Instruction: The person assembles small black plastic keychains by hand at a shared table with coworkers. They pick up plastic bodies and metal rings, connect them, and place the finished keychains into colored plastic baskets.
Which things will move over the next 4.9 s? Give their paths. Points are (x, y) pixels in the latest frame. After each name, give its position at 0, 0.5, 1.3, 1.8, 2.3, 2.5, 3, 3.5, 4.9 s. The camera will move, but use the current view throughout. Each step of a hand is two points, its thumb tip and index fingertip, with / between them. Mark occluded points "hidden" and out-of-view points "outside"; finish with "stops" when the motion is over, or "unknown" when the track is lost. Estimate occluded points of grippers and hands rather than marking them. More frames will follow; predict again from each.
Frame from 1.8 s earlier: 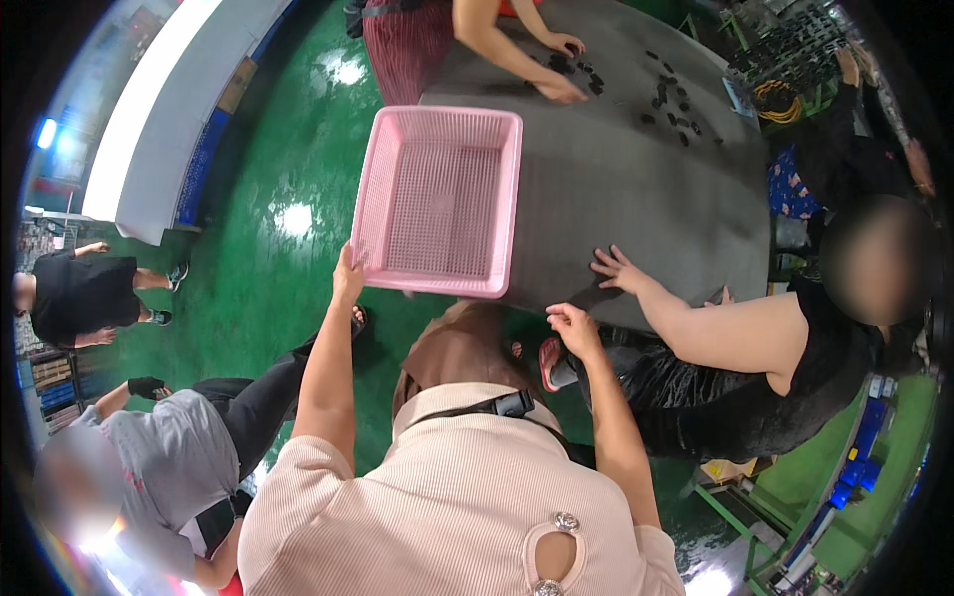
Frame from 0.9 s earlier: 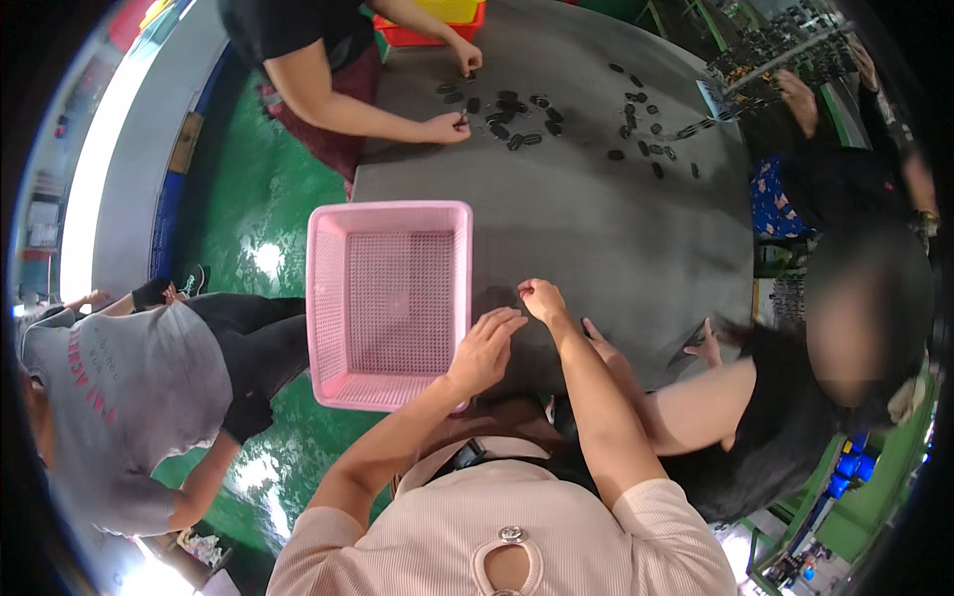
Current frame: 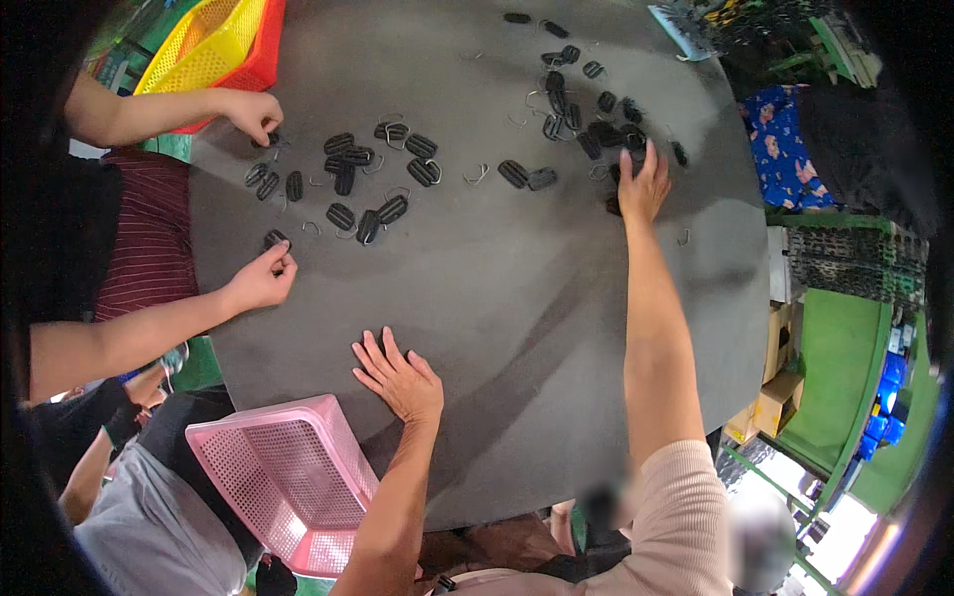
black oval plastic keychain body: hidden hidden hidden (440, 217) (440, 217) (440, 217) (440, 217) (449, 227) (443, 491)
bunch of black oval plastic bodies: hidden hidden hidden hidden (516, 270) (484, 259) (490, 280) (532, 224) (495, 455)
cluster of black plastic bodies with hooks: (623, 149) (487, 253) (457, 334) (457, 334) (457, 334) (457, 334) (457, 334) (457, 334) hidden
left hand: (410, 356)/(383, 331) (413, 355)/(385, 331) (417, 354)/(389, 331) (412, 352)/(382, 332) (412, 345)/(384, 323) (411, 344)/(383, 324) (423, 302)/(395, 280) (452, 240)/(441, 221) (463, 489)/(463, 485)
right hand: (621, 155)/(650, 142) (477, 293)/(471, 273) (420, 195)/(420, 172) (451, 289)/(445, 279) (518, 274)/(515, 259) (489, 272)/(490, 253) (491, 288)/(498, 269) (528, 235)/(541, 216) (486, 469)/(490, 453)

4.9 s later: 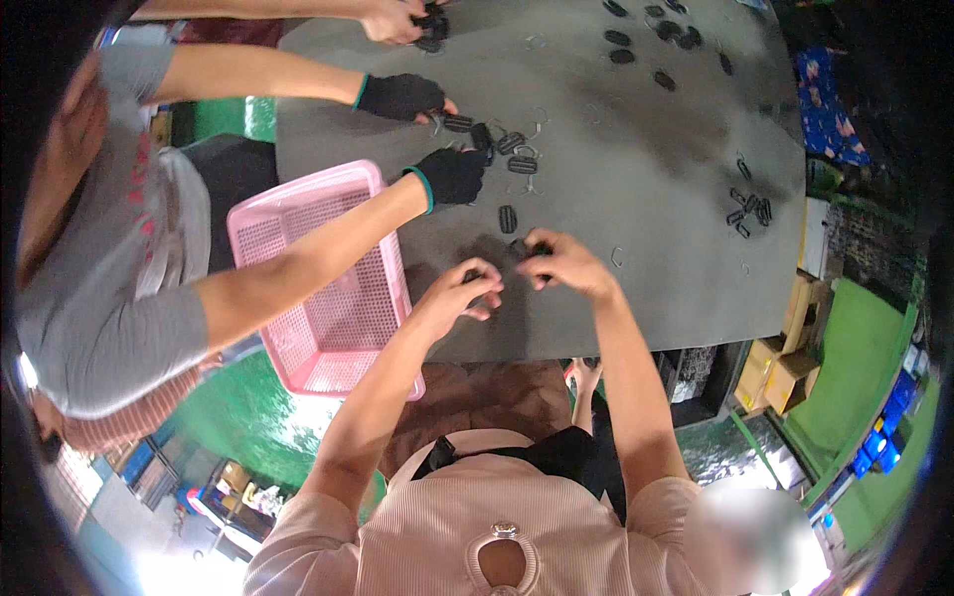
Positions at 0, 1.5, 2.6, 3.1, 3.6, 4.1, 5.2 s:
bunch of black oval plastic bodies: (531, 256) (516, 146) (532, 187) (536, 263) hidden hidden hidden
black oval plastic keychain body: hidden hidden (500, 212) (505, 242) (537, 226) (493, 260) hidden
left hand: (494, 281)/(494, 283) (498, 232)/(493, 212) (497, 219)/(495, 218) (503, 245)/(498, 247) (399, 277)/(413, 273) (366, 311)/(365, 302) (463, 231)/(455, 211)
right hand: (520, 266)/(526, 256) (524, 156)/(534, 141) (534, 196)/(547, 181) (514, 232)/(519, 237) (543, 219)/(550, 228) (494, 253)/(504, 258) (489, 275)/(499, 245)

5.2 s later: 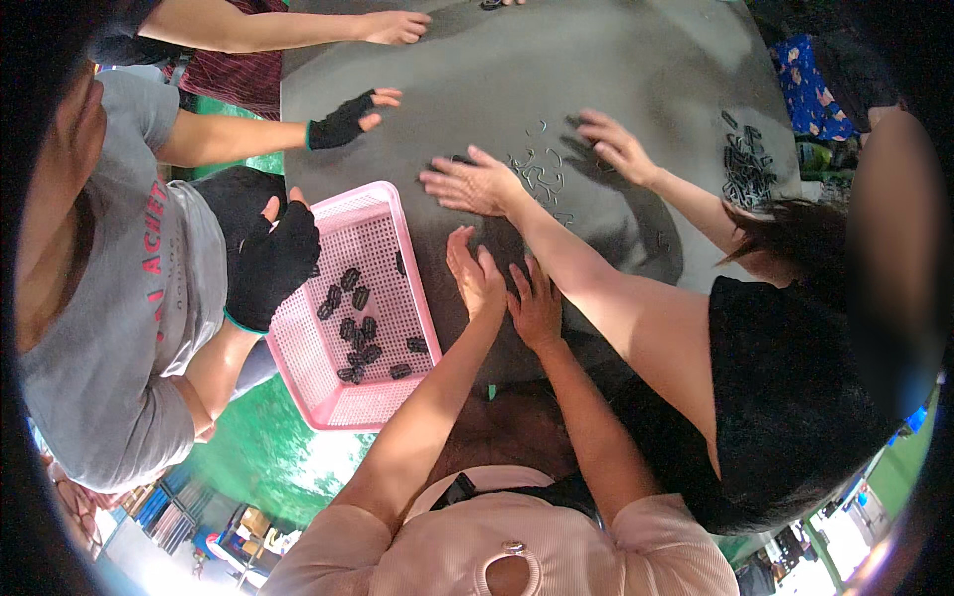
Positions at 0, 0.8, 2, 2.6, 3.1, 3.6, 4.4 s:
left hand: (480, 250)/(470, 231) (526, 261)/(512, 229) (479, 314)/(466, 284) (492, 314)/(482, 287) (493, 287)/(485, 262) (509, 280)/(511, 275) (509, 278)/(511, 272)
right hand: (508, 295)/(516, 263) (524, 298)/(538, 273) (497, 321)/(494, 288) (502, 290)/(491, 253) (493, 289)/(489, 256) (481, 294)/(478, 264) (469, 288)/(467, 256)

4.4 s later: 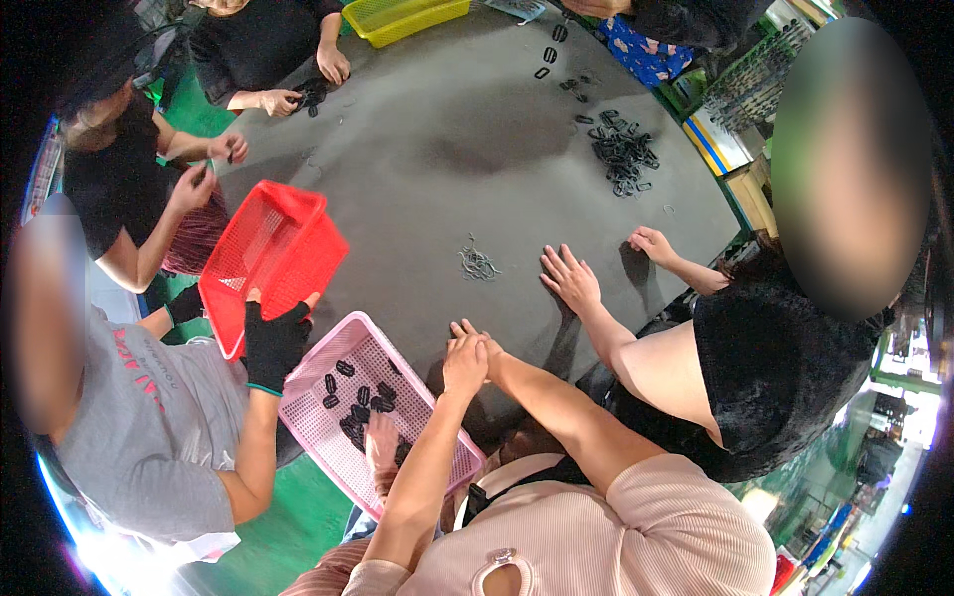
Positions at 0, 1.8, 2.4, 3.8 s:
left hand: (481, 344)/(481, 338) (467, 381)/(472, 374) (474, 369)/(478, 363) outside
right hand: (457, 365)/(444, 342) (458, 270)/(460, 241) (506, 335)/(524, 293) (567, 455)/(568, 453)

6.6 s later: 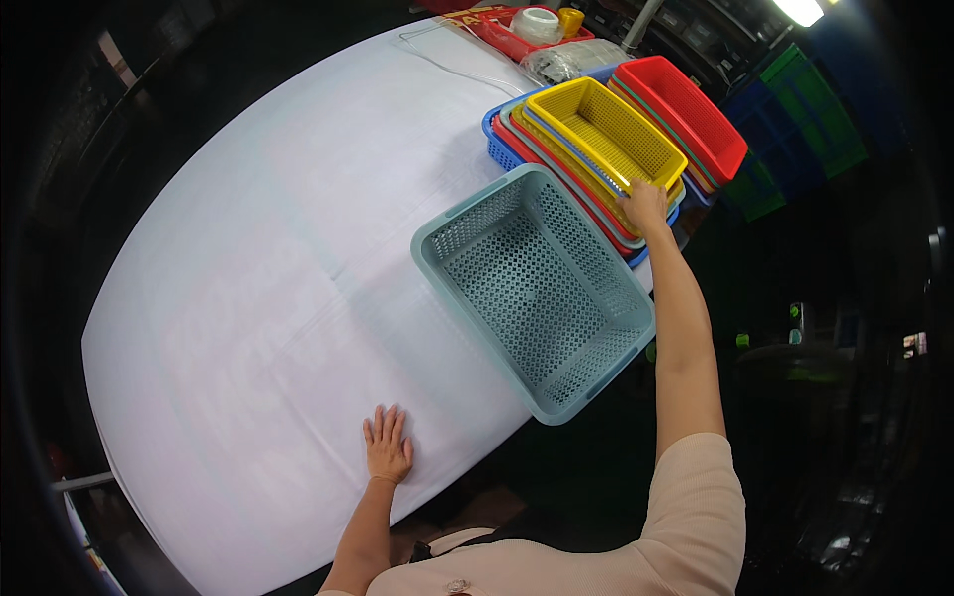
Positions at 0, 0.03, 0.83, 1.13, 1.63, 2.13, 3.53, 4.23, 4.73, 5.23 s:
small yellow plastic basket: (605, 137) (608, 135) (268, 510) outside outside hidden hidden outside stops
left hand: (408, 440)/(402, 413) (408, 440)/(402, 413) (381, 572)/(381, 560) outside outside outside outside outside outside outside
right hand: (618, 198)/(632, 190) (617, 198)/(634, 188) (315, 495)/(313, 483) outside outside unknown

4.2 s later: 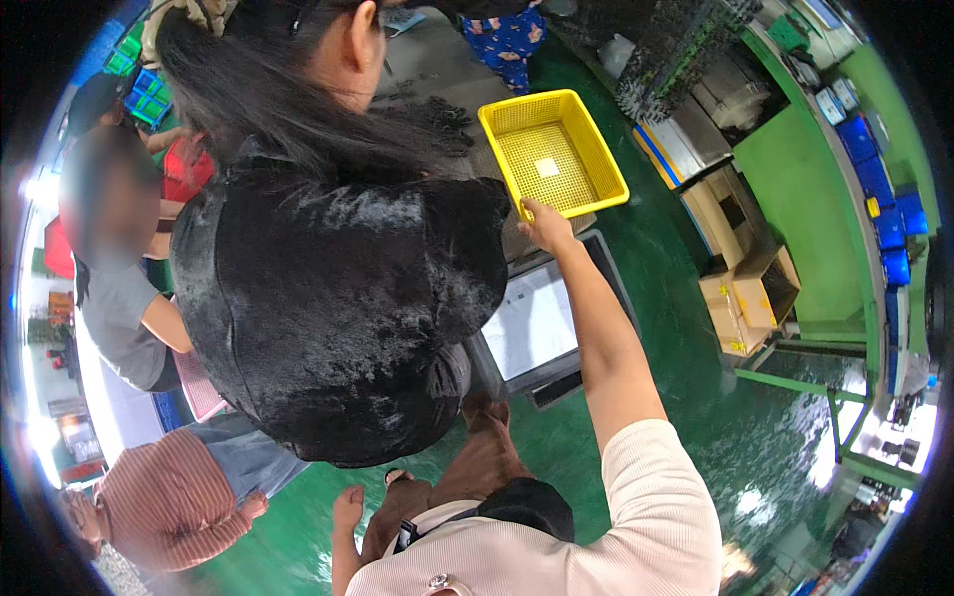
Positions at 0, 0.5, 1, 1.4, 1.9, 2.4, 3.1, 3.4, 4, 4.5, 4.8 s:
small yellow plastic basket: (552, 155) (546, 160) (540, 166) stops
bunch of black plastic loops: hidden hidden hidden hidden (430, 153) (430, 153) (430, 153) (424, 155) (413, 160) (427, 155) (411, 162)
left hand: (358, 492)/(359, 487) (360, 471)/(362, 471) (317, 429)/(323, 428) (297, 361)/(304, 354) (273, 279)/(266, 267) (279, 261)/(274, 243) (265, 249)/(260, 238) stops
right hand: (524, 223)/(528, 204) (548, 261)/(556, 242) (488, 484)/(491, 483) (238, 381)/(232, 368) (312, 283)/(318, 264) (303, 270)/(310, 246) (292, 205)/(299, 187) (349, 140)/(362, 124) (383, 148)/(382, 137) (386, 129)/(404, 134) (370, 140)/(388, 138)

